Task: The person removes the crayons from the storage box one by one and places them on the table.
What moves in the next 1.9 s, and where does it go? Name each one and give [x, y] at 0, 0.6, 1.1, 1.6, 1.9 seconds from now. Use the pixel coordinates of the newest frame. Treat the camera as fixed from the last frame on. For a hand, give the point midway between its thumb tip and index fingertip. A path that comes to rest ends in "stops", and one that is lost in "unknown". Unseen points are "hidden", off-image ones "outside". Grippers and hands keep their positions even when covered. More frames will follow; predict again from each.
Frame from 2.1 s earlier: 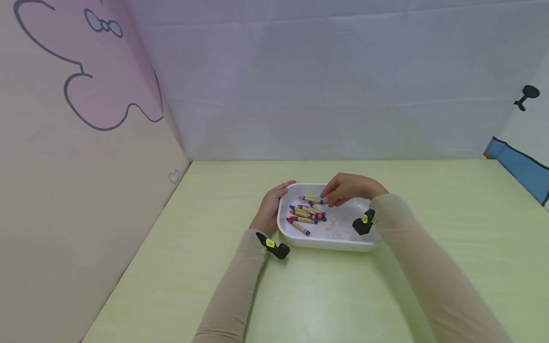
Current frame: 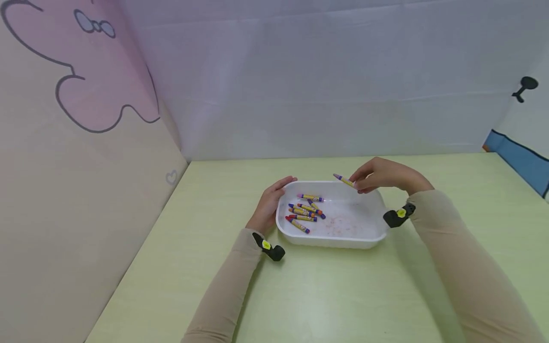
light purple crayon: [346, 181] [384, 181] [394, 193] stops
right hand: [352, 185] [389, 186] [400, 197] stops

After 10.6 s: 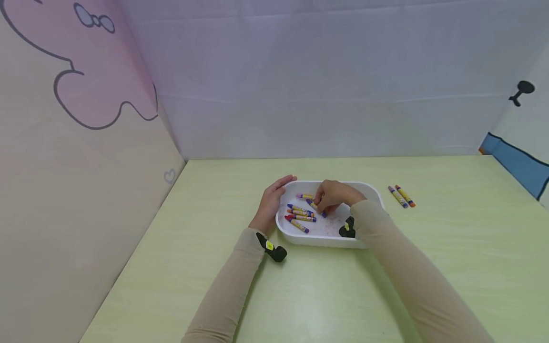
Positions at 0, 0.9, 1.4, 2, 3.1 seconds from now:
dark purple crayon: [317, 208] [332, 194] [368, 181] [401, 186] [410, 196]
right hand: [316, 209] [332, 194] [367, 182] [401, 186] [406, 185]

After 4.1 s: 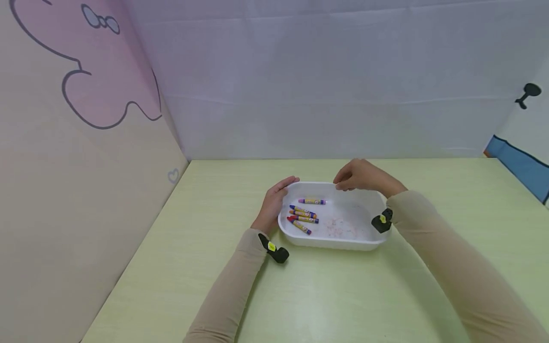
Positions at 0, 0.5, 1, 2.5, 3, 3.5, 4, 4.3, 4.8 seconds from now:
pink crayon: [312, 201] [312, 201] [313, 202] [363, 183] [403, 183] [417, 188] [420, 196] stops
right hand: [335, 186] [319, 196] [316, 206] [365, 186] [404, 187] [420, 192] [424, 199] [425, 199] [415, 184]

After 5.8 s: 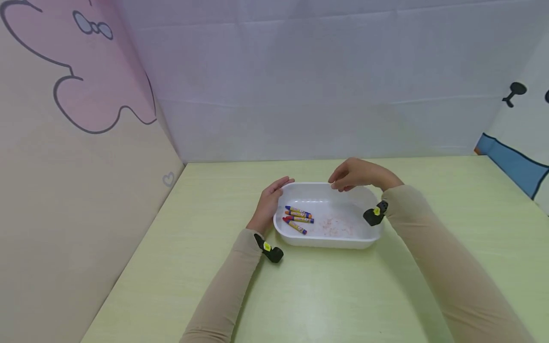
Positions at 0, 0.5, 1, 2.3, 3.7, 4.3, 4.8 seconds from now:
blue crayon: [298, 211] [298, 211] [298, 211] [299, 213] [364, 180] [403, 185] [414, 193]
right hand: [331, 186] [309, 200] [299, 209] [298, 214] [363, 180] [403, 185] [416, 193]

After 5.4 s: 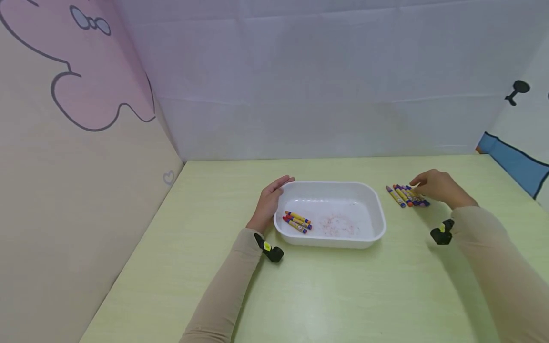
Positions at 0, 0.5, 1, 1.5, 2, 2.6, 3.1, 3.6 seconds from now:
orange crayon: [298, 217] [298, 217] [298, 217] [298, 217] [298, 217] [298, 216] [301, 216] [314, 199]
right hand: [413, 188] [380, 175] [342, 181] [311, 199] [302, 212] [300, 218] [303, 217] [316, 200]

